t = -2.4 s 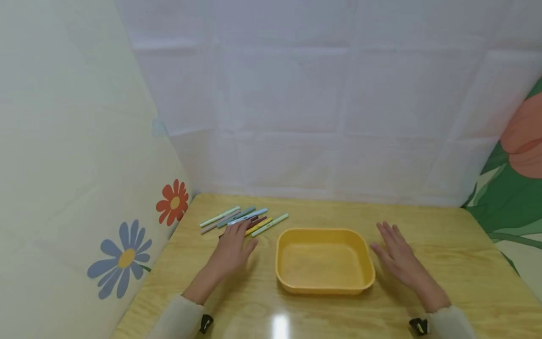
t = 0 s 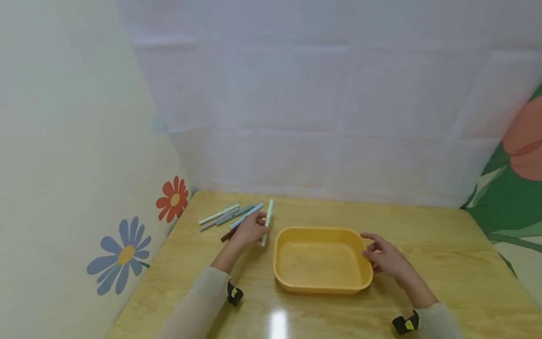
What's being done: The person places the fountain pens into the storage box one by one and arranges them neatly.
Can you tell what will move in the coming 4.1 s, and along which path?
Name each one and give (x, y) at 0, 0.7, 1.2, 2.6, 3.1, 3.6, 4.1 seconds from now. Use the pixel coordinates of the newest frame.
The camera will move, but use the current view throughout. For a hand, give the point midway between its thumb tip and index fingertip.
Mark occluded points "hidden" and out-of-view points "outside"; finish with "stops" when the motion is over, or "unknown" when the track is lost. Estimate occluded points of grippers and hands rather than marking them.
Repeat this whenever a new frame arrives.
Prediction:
mint green pen: (268, 222) (271, 222) (285, 227) (321, 247) (331, 251) (339, 257) (346, 261)
left hand: (252, 222) (255, 220) (268, 225) (304, 246) (315, 250) (322, 257) (328, 263)

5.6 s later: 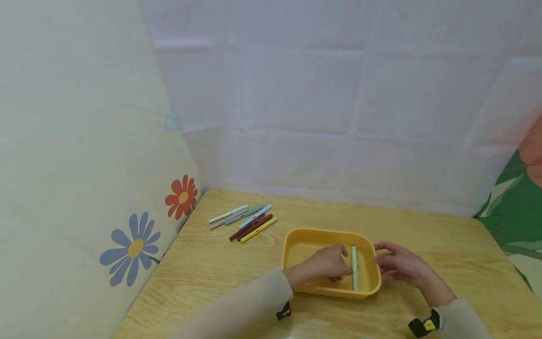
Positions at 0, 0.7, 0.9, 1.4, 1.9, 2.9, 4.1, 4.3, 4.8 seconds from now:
yellow pen: (259, 230) (259, 230) (259, 230) (259, 230) (259, 230) (265, 234) (275, 237) (275, 237) (283, 235)
left hand: (331, 264) (305, 232) (293, 226) (269, 221) (258, 223) (251, 229) (259, 227) (260, 228) (267, 226)

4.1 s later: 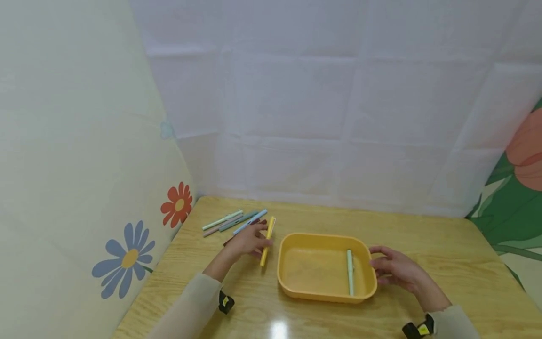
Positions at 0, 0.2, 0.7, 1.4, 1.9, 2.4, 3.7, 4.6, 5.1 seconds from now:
yellow pen: (268, 242) (268, 241) (275, 240) (286, 242) (296, 246) (306, 247) (329, 261) (338, 268) (340, 270)
left hand: (253, 232) (253, 233) (261, 231) (272, 236) (281, 239) (291, 241) (313, 254) (322, 266) (325, 269)

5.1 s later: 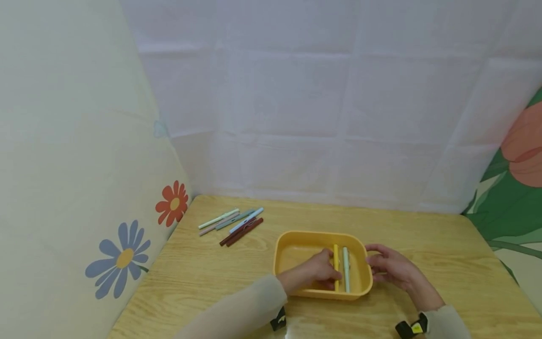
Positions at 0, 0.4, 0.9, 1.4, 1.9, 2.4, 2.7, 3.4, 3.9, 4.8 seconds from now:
left hand: (321, 267) (322, 266) (323, 268) (319, 262) (311, 239) (285, 223) (270, 221) (251, 226) (244, 229) (236, 232)

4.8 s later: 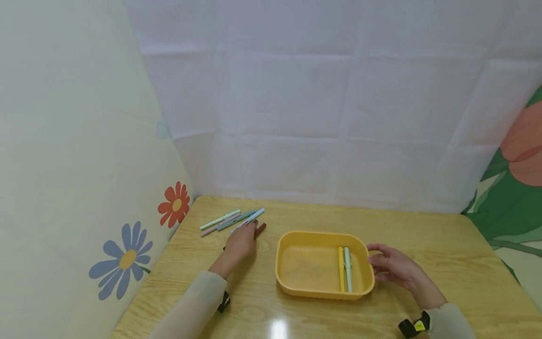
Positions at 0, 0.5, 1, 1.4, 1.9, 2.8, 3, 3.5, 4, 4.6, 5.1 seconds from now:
dark red pen: (252, 238) (260, 235) (267, 234) (275, 232) (292, 241) (310, 250) (315, 252) (323, 256) (327, 262) (330, 265) (332, 269)
left hand: (238, 232) (246, 228) (251, 225) (259, 223) (276, 232) (294, 242) (297, 244) (306, 247) (311, 252) (313, 257) (316, 264)

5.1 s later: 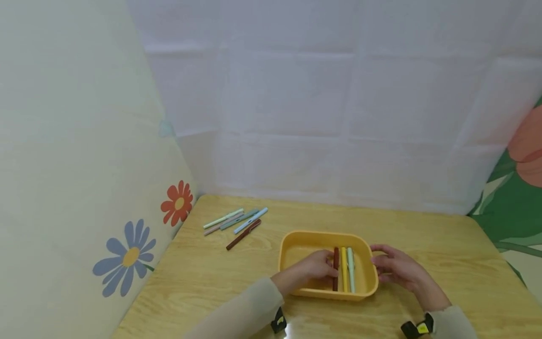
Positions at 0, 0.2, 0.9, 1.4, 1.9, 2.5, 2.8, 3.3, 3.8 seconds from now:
left hand: (319, 264) (321, 267) (322, 267) (317, 252) (295, 225) (262, 224) (249, 224) (239, 230) (233, 236)

